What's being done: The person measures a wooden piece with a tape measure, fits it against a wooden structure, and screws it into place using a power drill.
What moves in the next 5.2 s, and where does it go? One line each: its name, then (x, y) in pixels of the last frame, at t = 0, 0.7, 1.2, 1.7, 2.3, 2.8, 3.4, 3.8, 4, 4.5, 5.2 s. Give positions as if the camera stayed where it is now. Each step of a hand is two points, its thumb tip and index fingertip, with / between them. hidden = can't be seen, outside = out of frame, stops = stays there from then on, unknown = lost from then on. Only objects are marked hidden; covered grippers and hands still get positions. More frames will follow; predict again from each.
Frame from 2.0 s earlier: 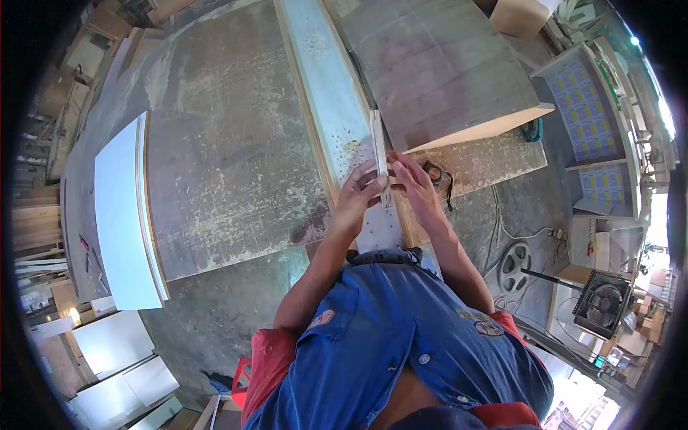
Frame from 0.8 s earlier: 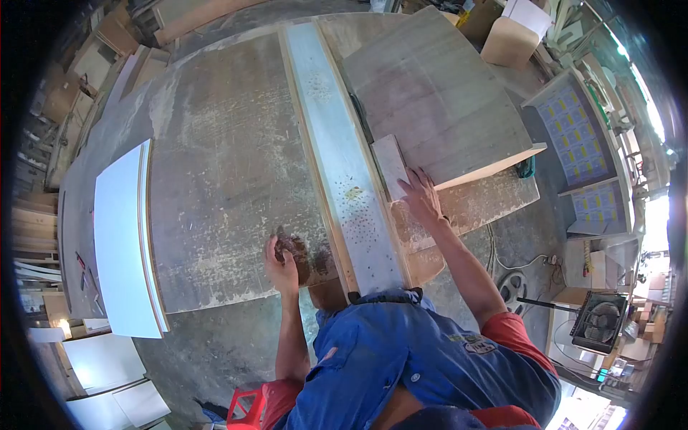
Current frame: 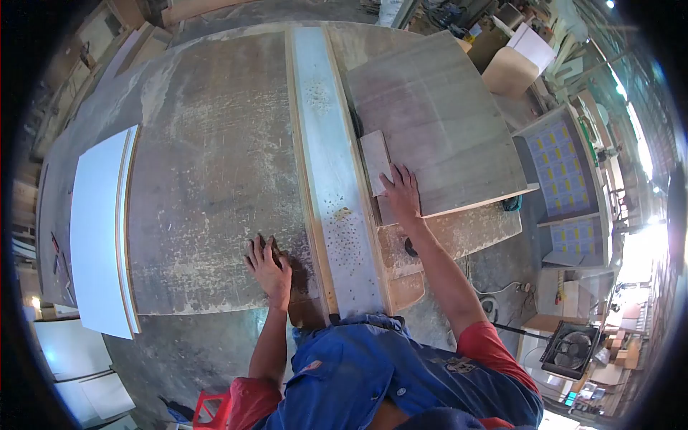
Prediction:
small white-faced plywood piece: (376, 162) (375, 156) (372, 144) (370, 137) (365, 126) (360, 113) (358, 88) (348, 69) (347, 64) (326, 246) (344, 417)
right hand: (382, 190)/(382, 171) (381, 183)/(381, 170) (378, 170)/(379, 162) (379, 161)/(378, 155) (378, 145)/(377, 143) (375, 130)/(374, 127) (375, 98)/(374, 96) (355, 79)/(359, 63) (357, 77)/(365, 68) (361, 283)/(348, 251) (482, 226)/(482, 224)

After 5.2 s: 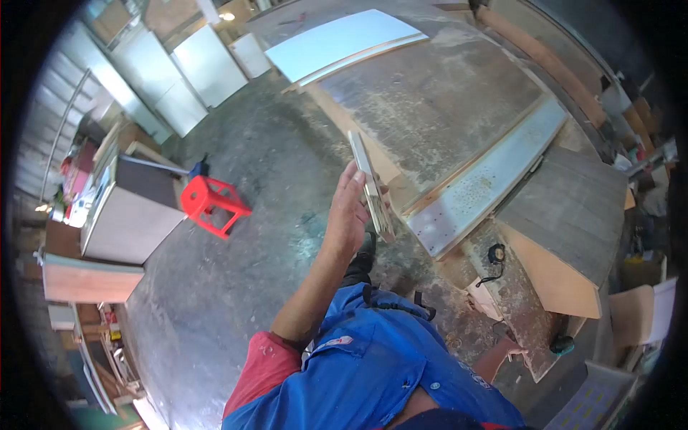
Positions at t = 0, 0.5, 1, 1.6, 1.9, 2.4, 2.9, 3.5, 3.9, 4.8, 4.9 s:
small white-faced plywood piece: (371, 186) (323, 201) (342, 198) (274, 135) (256, 110) (279, 80) (344, 54) (378, 63) (360, 73) (354, 65) (353, 62)
black tape measure with yellow blade: (497, 254) (497, 254) (497, 254) (508, 262) (485, 214) (331, 84) (360, 67) (379, 137) (343, 119) (342, 96) (343, 95)
left hand: (357, 170)/(363, 158) (303, 174)/(319, 176) (326, 172)/(339, 178) (258, 124)/(272, 121) (244, 101)/(258, 98) (272, 68)/(287, 73) (341, 42)/(358, 55) (387, 55)/(396, 72) (372, 73)/(384, 88) (369, 72)/(386, 80) (367, 68)/(385, 77)
right hand: (528, 331)/(527, 336) (528, 327)/(526, 328) (516, 295)/(530, 293) (501, 253)/(511, 253) (471, 214)/(492, 204) (331, 81)/(335, 82) (356, 70)/(367, 61) (381, 130)/(391, 138) (348, 113)/(356, 123) (345, 92)/(357, 102) (345, 91)/(357, 100)

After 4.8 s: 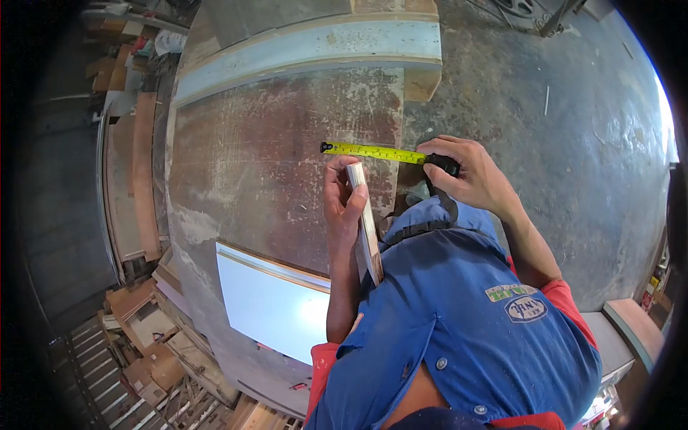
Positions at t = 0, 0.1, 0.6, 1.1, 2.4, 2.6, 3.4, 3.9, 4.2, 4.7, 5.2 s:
small white-faced plywood piece: (365, 220) (365, 222) (369, 227) (357, 233) (375, 214) (374, 217) (375, 218) (374, 220) (372, 217) (369, 215) (365, 210)
black tape measure with yellow blade: (442, 166) (440, 167) (423, 183) (417, 199) (407, 218) (409, 215) (415, 180) (412, 183) (406, 187) (400, 194) (404, 185)
left hand: (363, 183)/(351, 155) (361, 187)/(351, 157) (360, 190)/(357, 156) (357, 235)/(330, 182) (367, 217)/(371, 209) (373, 221)/(367, 203) (382, 223)/(358, 179) (384, 224)/(358, 181) (382, 224)/(354, 181) (378, 227)/(348, 181) (378, 222)/(344, 175)
right hand: (434, 168)/(425, 148) (433, 169)/(424, 150) (419, 187)/(407, 167) (412, 202)/(406, 185) (402, 221)/(387, 205) (404, 218)/(392, 197) (407, 177)/(397, 152) (408, 181)/(394, 152) (404, 181)/(387, 154) (398, 183)/(382, 159) (397, 179)/(386, 152)

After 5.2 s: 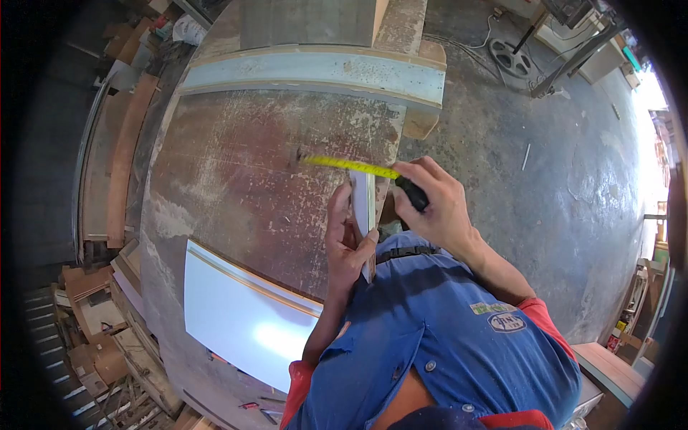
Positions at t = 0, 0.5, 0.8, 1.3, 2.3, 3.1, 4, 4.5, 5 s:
small white-faced plywood piece: (364, 218) (349, 197) (372, 200) (398, 203) (297, 216) (294, 221) (310, 228) stops
black tape measure with yellow blade: (413, 192) (403, 200) (396, 212) (432, 184) (358, 179) (347, 174) stops
left hand: (374, 231)/(350, 183) (362, 205)/(334, 166) (384, 205)/(356, 162) (404, 227)/(394, 178) (307, 217)/(280, 190) (296, 207)/(275, 215) (372, 102)/(349, 117) (360, 88)/(342, 101) outside
right hand: (403, 190)/(398, 165) (384, 211)/(387, 166) (373, 234)/(382, 168) (407, 181)/(407, 154) (357, 189)/(350, 167) (448, 160)/(441, 151) (511, 74)/(508, 71) (447, 8)/(445, 8) outside

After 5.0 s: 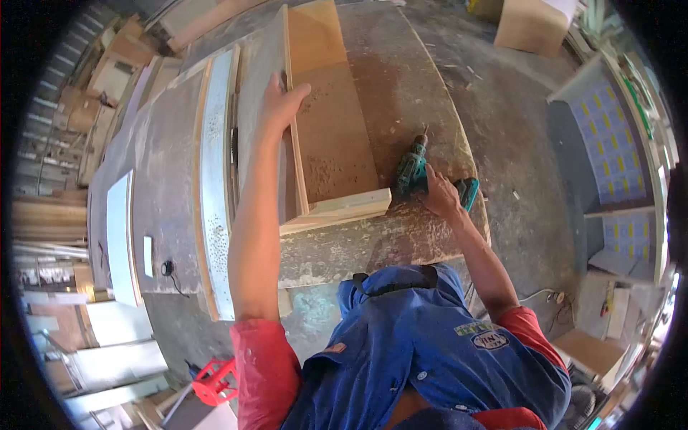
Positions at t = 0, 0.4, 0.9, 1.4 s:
teal cordless power drill: (432, 181) (425, 168) (363, 137) (352, 137)
left hand: (307, 81)/(273, 69) (290, 87)/(269, 67) stops
right hand: (421, 193)/(429, 162) (415, 173)/(420, 151) (342, 132)/(341, 134) (330, 143)/(343, 143)

